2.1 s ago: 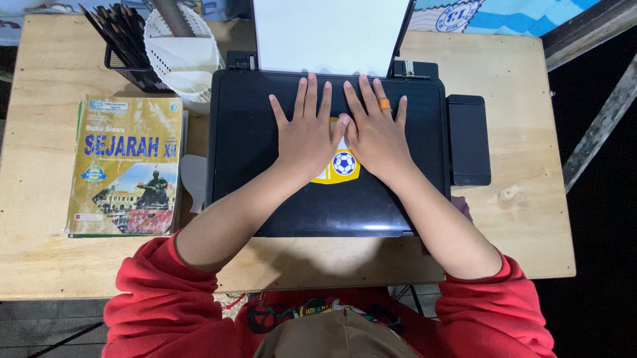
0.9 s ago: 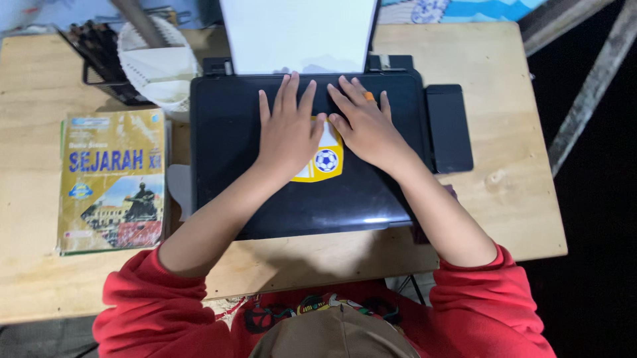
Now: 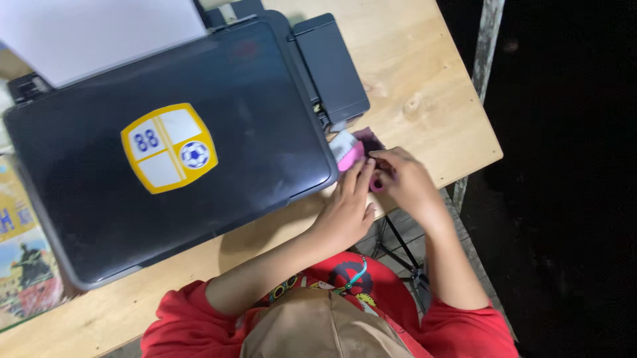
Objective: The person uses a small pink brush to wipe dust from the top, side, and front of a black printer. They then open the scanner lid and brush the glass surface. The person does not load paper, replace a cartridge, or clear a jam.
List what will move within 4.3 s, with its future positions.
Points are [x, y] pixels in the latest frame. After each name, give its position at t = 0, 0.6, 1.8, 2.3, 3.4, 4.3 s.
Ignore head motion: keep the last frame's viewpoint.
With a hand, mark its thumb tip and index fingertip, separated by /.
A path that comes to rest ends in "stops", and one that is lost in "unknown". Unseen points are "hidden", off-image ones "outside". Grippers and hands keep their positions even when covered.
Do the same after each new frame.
small pink brush with white bristles: [354, 159] [360, 158] [314, 195] [166, 204] [4, 83] [1, 88]
left hand: [373, 207]/[369, 160] [369, 205]/[355, 160] [284, 218]/[244, 171] [151, 221]/[140, 204] [102, 177]/[82, 144] [95, 193]/[88, 165]
right hand: [381, 174]/[373, 152] [363, 182]/[374, 145] [333, 210]/[322, 181] [183, 211]/[163, 200] [24, 89]/outside [3, 75]/outside

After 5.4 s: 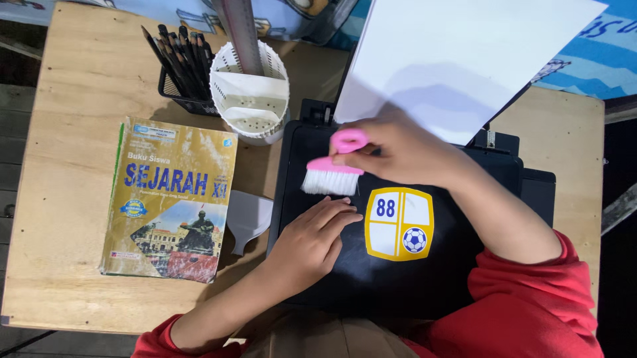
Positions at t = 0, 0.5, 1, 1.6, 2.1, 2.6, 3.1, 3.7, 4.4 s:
small pink brush with white bristles: [336, 163] [340, 144] [362, 142] [382, 153] [421, 136] [439, 171] [425, 171] [441, 163] [439, 176]
left hand: [336, 236]/[355, 216] [338, 236]/[354, 216] [338, 236]/[354, 218] [341, 239]/[357, 211] [340, 239]/[357, 213] [350, 239]/[366, 208] [375, 226]/[384, 192] [357, 205]/[369, 190] [352, 206]/[366, 194]
right hand: [344, 161]/[337, 153] [345, 153]/[339, 140] [371, 142]/[363, 133] [399, 157]/[390, 142] [426, 145]/[425, 136] [447, 172]/[445, 167] [439, 174]/[434, 161] [452, 170]/[448, 165] [452, 182]/[448, 173]

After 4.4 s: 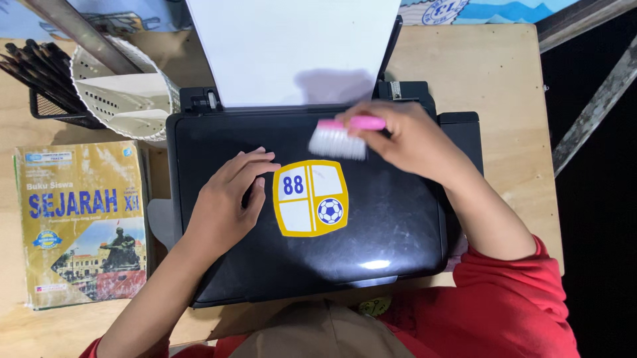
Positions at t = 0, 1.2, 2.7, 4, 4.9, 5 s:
small pink brush with white bristles: [343, 132] [368, 141] [404, 134] [408, 72] [413, 80] [404, 82]
left hand: [262, 182]/[271, 167] [257, 184]/[269, 169] [251, 181]/[264, 166] [252, 187]/[264, 173] stops
right hand: [359, 135]/[350, 127] [380, 141]/[371, 130] [409, 137]/[411, 131] [414, 77]/[416, 66] [415, 81]/[422, 68] [411, 83]/[410, 71]

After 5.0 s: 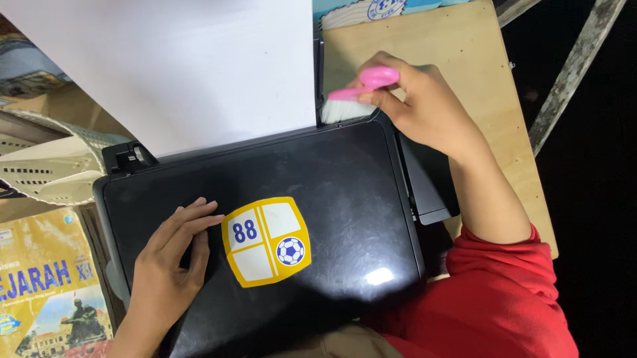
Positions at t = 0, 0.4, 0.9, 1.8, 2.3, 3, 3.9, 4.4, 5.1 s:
small pink brush with white bristles: [356, 95] [357, 92] [378, 90] [392, 102] [409, 132] [406, 161] [358, 214] [356, 192] [347, 195]
left hand: [206, 233]/[215, 216] [206, 234]/[215, 216] [205, 236]/[216, 218] [203, 229]/[215, 215] [200, 227]/[211, 212] [196, 225]/[210, 211] [192, 229]/[206, 214] stops
right hand: [364, 96]/[360, 83] [370, 93]/[367, 80] [379, 94]/[384, 82] [404, 103]/[407, 90] [419, 133]/[422, 126] [415, 165]/[416, 152] [376, 211]/[355, 200] [376, 192]/[358, 183] [365, 195]/[345, 191]

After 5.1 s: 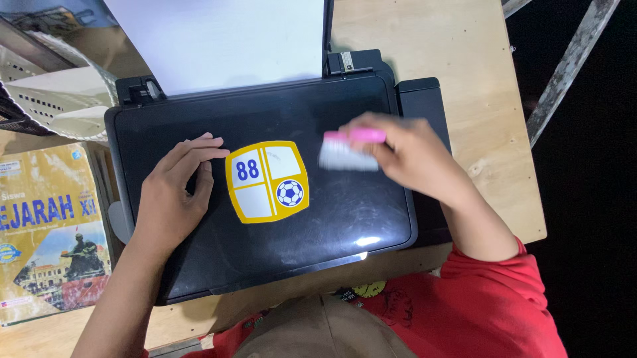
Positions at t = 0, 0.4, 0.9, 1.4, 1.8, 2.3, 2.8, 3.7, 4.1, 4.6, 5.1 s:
small pink brush with white bristles: [351, 144] [354, 161] [358, 150] [358, 146] [354, 177] [337, 171] [334, 183] [370, 144] [398, 146] [398, 160] [404, 135]
left hand: [207, 165]/[219, 151] [207, 163]/[221, 151] [206, 164]/[219, 151] [207, 163]/[220, 150] [206, 163]/[218, 152] [210, 163]/[222, 152] [209, 162]/[221, 151] [204, 160]/[218, 149] [204, 156]/[218, 145] stops
right hand: [369, 145]/[350, 138] [368, 159]/[350, 152] [370, 146]/[353, 140] [369, 141]/[351, 135] [368, 182]/[363, 173] [342, 174]/[339, 162] [344, 180]/[327, 173] [381, 150]/[377, 142] [408, 153]/[408, 145] [411, 157]/[409, 149] [418, 141]/[419, 135]

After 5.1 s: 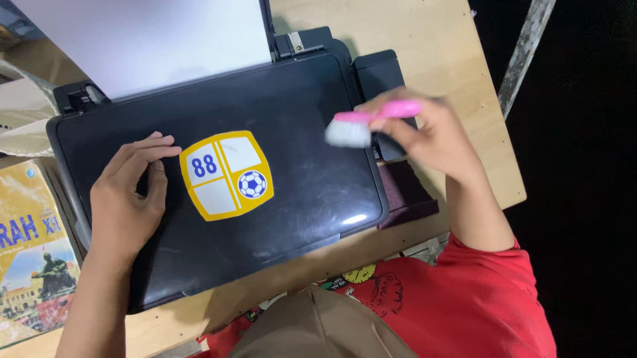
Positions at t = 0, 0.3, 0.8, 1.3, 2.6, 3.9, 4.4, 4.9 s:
small pink brush with white bristles: [364, 121] [364, 151] [368, 160] [361, 198] [302, 204] [244, 170] [230, 195] [220, 173]
left hand: [157, 161]/[171, 150] [148, 156]/[167, 149] [185, 226]/[190, 195] [186, 228]/[188, 198] [180, 227]/[187, 208] [188, 211]/[164, 174] [153, 187]/[124, 150] [157, 185]/[130, 150]
right hand: [379, 126]/[378, 119] [379, 152]/[374, 145] [378, 165]/[378, 157] [369, 196]/[367, 185] [318, 199]/[301, 193] [256, 170]/[236, 155] [236, 193]/[215, 180] [235, 168]/[217, 159]

